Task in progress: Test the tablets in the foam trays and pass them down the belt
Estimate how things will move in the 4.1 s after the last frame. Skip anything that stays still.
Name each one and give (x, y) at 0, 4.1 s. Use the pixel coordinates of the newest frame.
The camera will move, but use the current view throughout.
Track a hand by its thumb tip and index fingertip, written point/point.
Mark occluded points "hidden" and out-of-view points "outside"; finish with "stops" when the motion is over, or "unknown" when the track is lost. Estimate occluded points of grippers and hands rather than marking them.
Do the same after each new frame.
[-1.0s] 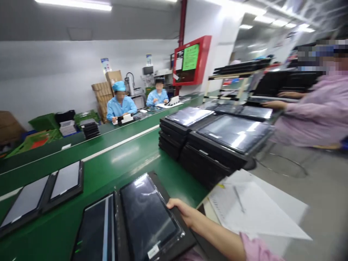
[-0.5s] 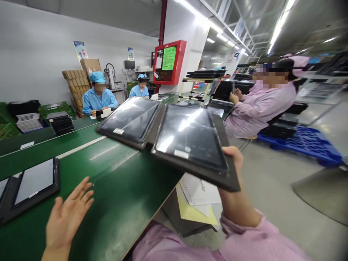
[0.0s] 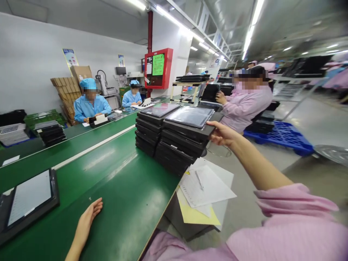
black foam tray with two tablets: (16, 203) (61, 196)
left hand: (93, 205)/(101, 200) (103, 243)/(95, 231)
right hand: (207, 121)/(210, 130) (87, 201)/(99, 200)

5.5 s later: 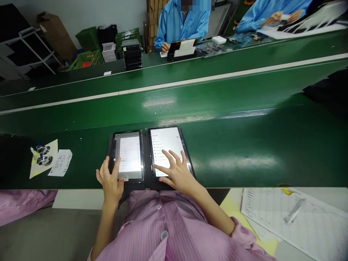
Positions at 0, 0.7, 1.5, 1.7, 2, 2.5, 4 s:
black foam tray with two tablets: (147, 156) (147, 157) (151, 159) (151, 161) (150, 161) stops
left hand: (122, 177)/(119, 159) (113, 175)/(114, 159) (111, 176)/(115, 158) (108, 176)/(110, 157) (107, 169)/(107, 151) (145, 152)/(145, 134) (141, 128)/(140, 132)
right hand: (158, 177)/(154, 166) (169, 167)/(166, 157) unknown

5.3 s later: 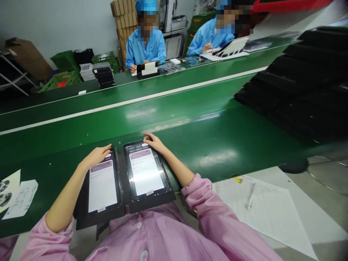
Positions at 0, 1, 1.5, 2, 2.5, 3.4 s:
left hand: (111, 150)/(113, 144) (103, 165)/(110, 162) (111, 165)/(110, 146) (110, 171)/(109, 145) (114, 164)/(119, 156) (114, 165)/(119, 158)
right hand: (143, 140)/(143, 135) (144, 145)/(143, 148) (159, 154)/(152, 155) (158, 157)/(151, 160) (156, 152)/(155, 149) (156, 153)/(156, 147)

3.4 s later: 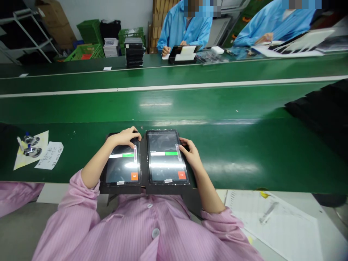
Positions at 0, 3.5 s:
left hand: (134, 147)/(139, 142) (106, 134)/(108, 129)
right hand: (179, 146)/(179, 140) (184, 121)/(175, 119)

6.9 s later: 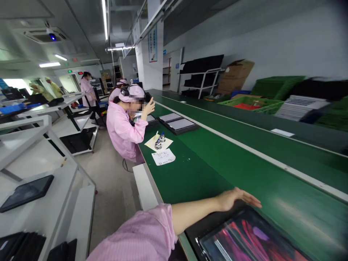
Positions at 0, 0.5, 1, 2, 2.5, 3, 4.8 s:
black foam tray with two tablets: (266, 246) outside outside hidden hidden hidden hidden
left hand: (236, 184)/(262, 203) (242, 183)/(266, 211) (233, 174)/(252, 197) (248, 197)/(258, 209) (256, 204)/(271, 222) (272, 239)/(271, 229) outside

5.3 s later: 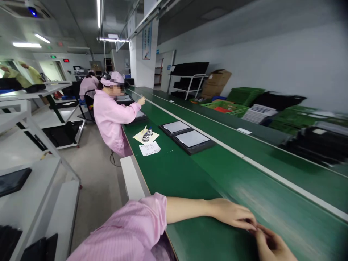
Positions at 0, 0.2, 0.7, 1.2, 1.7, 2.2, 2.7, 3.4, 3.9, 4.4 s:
black foam tray with two tablets: (185, 135) (185, 135) (185, 135) (185, 135) (208, 142) (210, 143) (217, 145) (231, 159) (256, 203) (265, 260)
left hand: (255, 233)/(255, 229) (256, 232)/(255, 228) (257, 234)/(254, 227) (247, 210)/(247, 207) (206, 157)/(210, 157) (214, 158)/(216, 158) (220, 166)/(226, 171) (237, 184)/(222, 179) (241, 247)/(226, 225) (196, 229)/(193, 237)
right hand: (256, 228)/(257, 229) (256, 228)/(256, 228) (257, 230)/(256, 230) (254, 229)/(253, 229) (253, 229)/(251, 226) (252, 228)/(250, 226) (253, 229)/(250, 226) (277, 236)/(274, 233) (257, 247)/(268, 248) outside

